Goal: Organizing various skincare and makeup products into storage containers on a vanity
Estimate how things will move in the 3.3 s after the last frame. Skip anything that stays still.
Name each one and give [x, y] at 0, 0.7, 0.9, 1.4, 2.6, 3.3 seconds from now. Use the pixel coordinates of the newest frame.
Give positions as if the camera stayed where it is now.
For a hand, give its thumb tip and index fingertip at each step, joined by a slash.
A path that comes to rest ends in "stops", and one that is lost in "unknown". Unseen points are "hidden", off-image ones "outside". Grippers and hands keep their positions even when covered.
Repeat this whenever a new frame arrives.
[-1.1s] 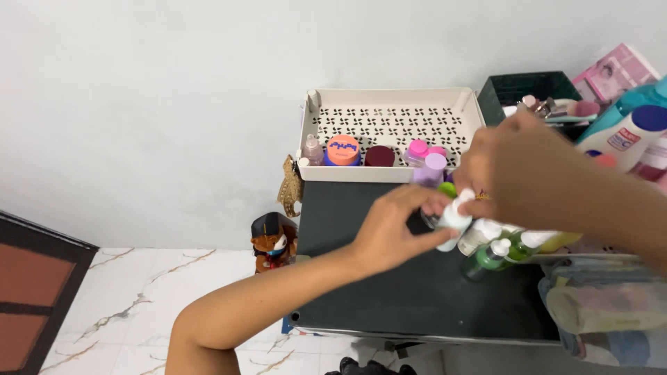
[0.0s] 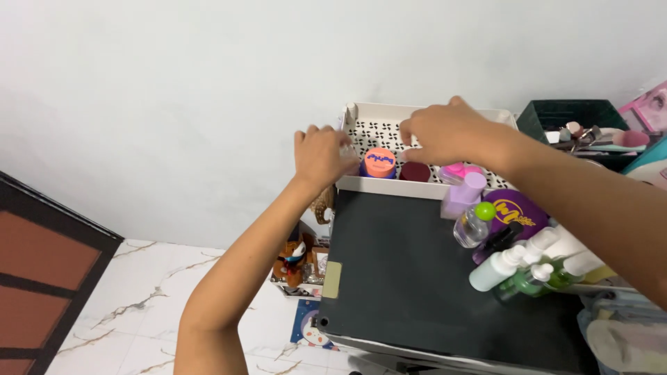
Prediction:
small mauve bottle with clear cap: [349, 158] [445, 222] [463, 246] [469, 258] [477, 262] [477, 262]
blue jar with orange lid: [379, 164] [379, 164] [379, 164] [379, 164] [434, 228] [446, 222]
left hand: [355, 157]/[349, 139] [458, 231]/[453, 210] [473, 256]/[470, 238] [483, 269]/[481, 243] [420, 236]/[409, 217] [420, 240]/[417, 214]
right hand: [401, 155]/[412, 145] [453, 131]/[459, 126] [454, 137]/[459, 132] [439, 162]/[438, 147] [451, 236]/[424, 209] [408, 183]/[409, 176]

